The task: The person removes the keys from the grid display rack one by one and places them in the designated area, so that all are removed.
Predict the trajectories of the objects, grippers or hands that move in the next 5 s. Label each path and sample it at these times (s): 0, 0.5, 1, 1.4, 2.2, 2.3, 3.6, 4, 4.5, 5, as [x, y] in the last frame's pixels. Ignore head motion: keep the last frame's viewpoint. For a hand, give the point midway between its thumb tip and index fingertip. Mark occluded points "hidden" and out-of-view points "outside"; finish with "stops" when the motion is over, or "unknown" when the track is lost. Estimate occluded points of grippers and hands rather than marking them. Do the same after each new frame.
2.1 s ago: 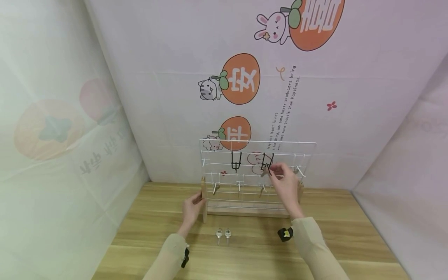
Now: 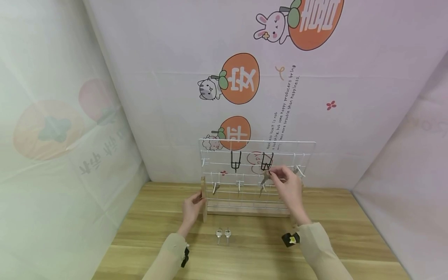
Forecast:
silver key: [265, 178] [267, 181] [268, 183] [266, 190] [256, 210] [254, 212] [244, 232] [241, 234] [237, 235] [237, 236]
right hand: [275, 172] [276, 175] [276, 178] [274, 185] [261, 205] [260, 207] [250, 225] [246, 227] [243, 228] [241, 229]

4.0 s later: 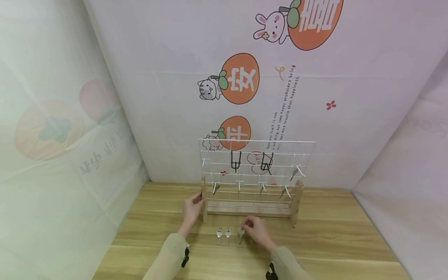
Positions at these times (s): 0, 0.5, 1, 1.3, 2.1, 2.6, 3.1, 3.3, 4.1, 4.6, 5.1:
right hand: [246, 227] [243, 228] [241, 229] [241, 229] [241, 229] [241, 229] [242, 229] [245, 228] [255, 221] [266, 214] [281, 201]

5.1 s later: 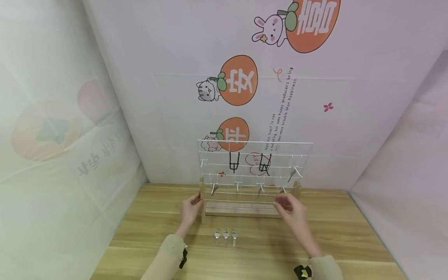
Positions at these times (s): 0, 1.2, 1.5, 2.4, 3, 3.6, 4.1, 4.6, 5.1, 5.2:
silver key: [292, 174] [292, 174] [292, 174] [291, 175] [293, 176] [295, 178] [295, 181] [294, 181] [297, 184] [297, 184]
right hand: [279, 202] [305, 177] [304, 173] [301, 171] [302, 173] [305, 175] [304, 176] [305, 177] stops

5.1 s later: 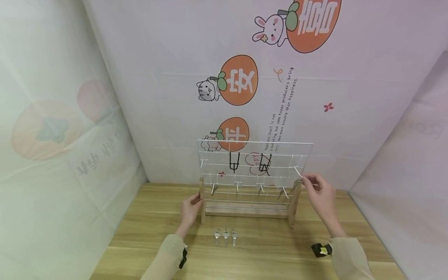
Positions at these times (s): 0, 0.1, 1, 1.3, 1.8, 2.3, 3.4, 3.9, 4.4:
silver key: [297, 184] [298, 184] [292, 195] [283, 205] [274, 213] [267, 222] [252, 235] [248, 236] [245, 236]
right hand: [307, 178] [308, 178] [302, 191] [292, 200] [282, 208] [273, 216] [259, 228] [254, 230] [252, 229]

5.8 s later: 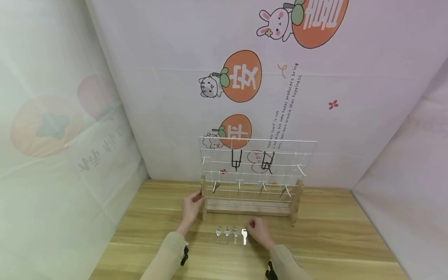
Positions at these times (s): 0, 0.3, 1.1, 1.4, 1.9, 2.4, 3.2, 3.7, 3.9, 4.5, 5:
right hand: [252, 228] [251, 227] [251, 227] [251, 228] [251, 227] [250, 226] [243, 210] [235, 205] [232, 202] [225, 192] [223, 189]

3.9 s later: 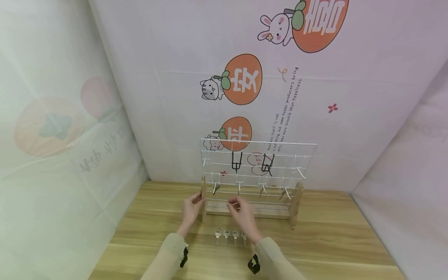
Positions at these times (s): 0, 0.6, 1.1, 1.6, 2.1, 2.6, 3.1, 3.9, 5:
silver key: [217, 188] [217, 188] [217, 188] [216, 188] [216, 190] [215, 192] [214, 195] [215, 199] [220, 208]
right hand: [232, 203] [225, 194] [223, 190] [222, 190] [221, 190] [220, 189] [220, 190] [220, 195] [225, 205]

